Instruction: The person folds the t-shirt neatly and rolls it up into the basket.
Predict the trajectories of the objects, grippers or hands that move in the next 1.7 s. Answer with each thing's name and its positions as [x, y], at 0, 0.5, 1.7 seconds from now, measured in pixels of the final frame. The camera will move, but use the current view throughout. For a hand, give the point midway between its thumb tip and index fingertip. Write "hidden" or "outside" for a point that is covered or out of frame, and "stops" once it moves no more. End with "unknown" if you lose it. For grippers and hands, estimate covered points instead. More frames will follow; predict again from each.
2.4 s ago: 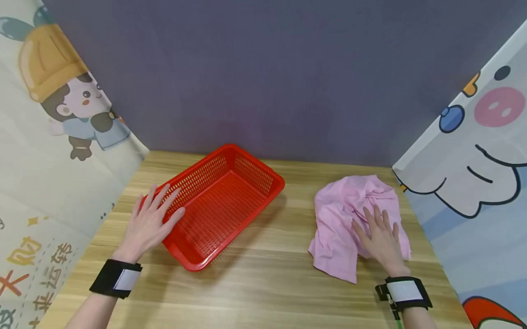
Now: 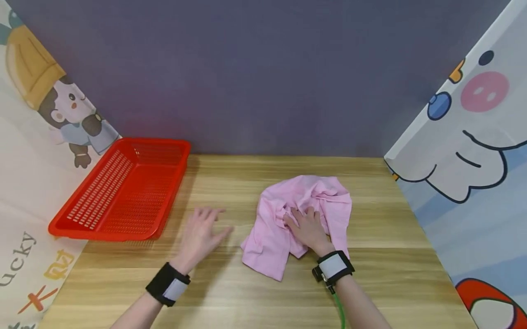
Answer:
pink t-shirt: [294, 216] [283, 210] [278, 226]
left hand: [228, 222] [256, 235] [223, 172]
right hand: [291, 216] [324, 214] [360, 213]

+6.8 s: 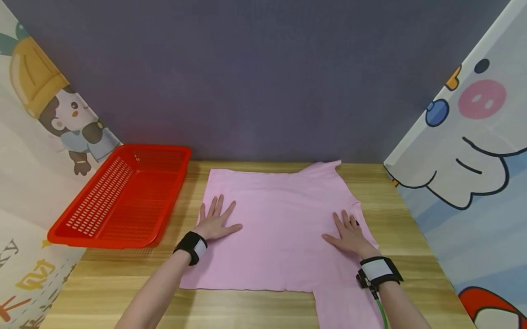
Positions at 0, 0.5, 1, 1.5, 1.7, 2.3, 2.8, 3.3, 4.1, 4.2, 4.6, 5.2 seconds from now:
left hand: [239, 215] [243, 214] [242, 222] [218, 266] [215, 278] [201, 288] [212, 269] [233, 233] unknown
right hand: [333, 227] [338, 227] [344, 229] [365, 267] [373, 274] [386, 286] [373, 255] [330, 184] [318, 175] [321, 176] [322, 178] [315, 176]

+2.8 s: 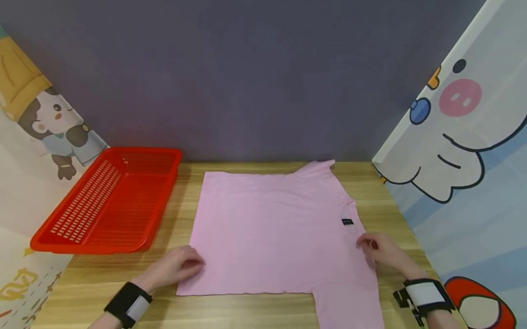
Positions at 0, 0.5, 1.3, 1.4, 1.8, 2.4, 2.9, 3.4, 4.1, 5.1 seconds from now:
left hand: [205, 271] [226, 233] unknown
right hand: [363, 250] [320, 182] [309, 174] [311, 175] [313, 177] [306, 175] [317, 197] [331, 235] [350, 269] [373, 286]

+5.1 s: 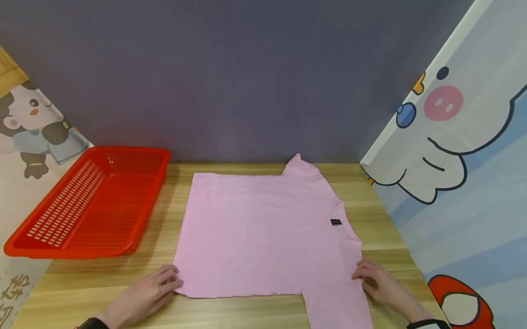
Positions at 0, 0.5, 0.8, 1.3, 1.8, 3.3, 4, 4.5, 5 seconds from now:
pink t-shirt: [263, 235] [263, 234] [262, 236] [263, 234] [264, 225] [264, 219] stops
left hand: [180, 295] [179, 297] [177, 298] [175, 282] [175, 258] [186, 229] [201, 230] [209, 233] unknown
right hand: [362, 286] [361, 285] [363, 284] [364, 272] [363, 251] [352, 235] [359, 256] [346, 257] [332, 206]

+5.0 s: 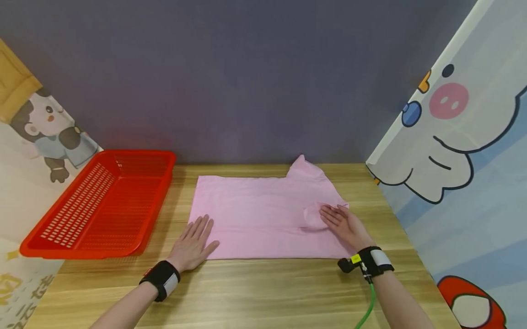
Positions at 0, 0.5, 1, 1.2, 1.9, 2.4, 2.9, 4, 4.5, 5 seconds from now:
pink t-shirt: [268, 218] [269, 218] [269, 218] [270, 218] [269, 228] [269, 234] stops
right hand: [337, 206] [338, 200] [340, 226] [339, 227] [340, 239] [341, 247] [338, 213] [334, 195] [332, 190] [334, 189]

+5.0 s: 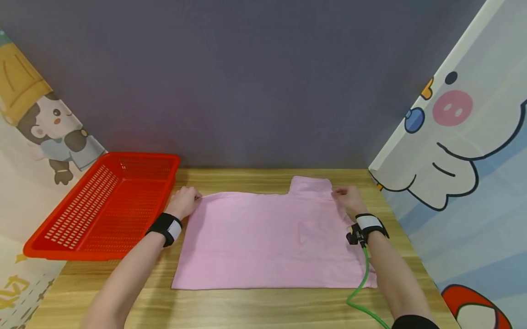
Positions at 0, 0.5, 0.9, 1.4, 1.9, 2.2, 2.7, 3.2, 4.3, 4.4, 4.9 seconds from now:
pink t-shirt: [272, 240] [272, 242] [272, 246] [272, 249] stops
left hand: [202, 202] [197, 218] [195, 230] [193, 240] [208, 230] [212, 228] [211, 227] [211, 227] [190, 216] stops
right hand: [336, 194] [343, 205] [347, 221] [348, 236] [347, 211] [339, 209] [332, 207] [346, 255] [348, 223] [350, 220] [350, 218]

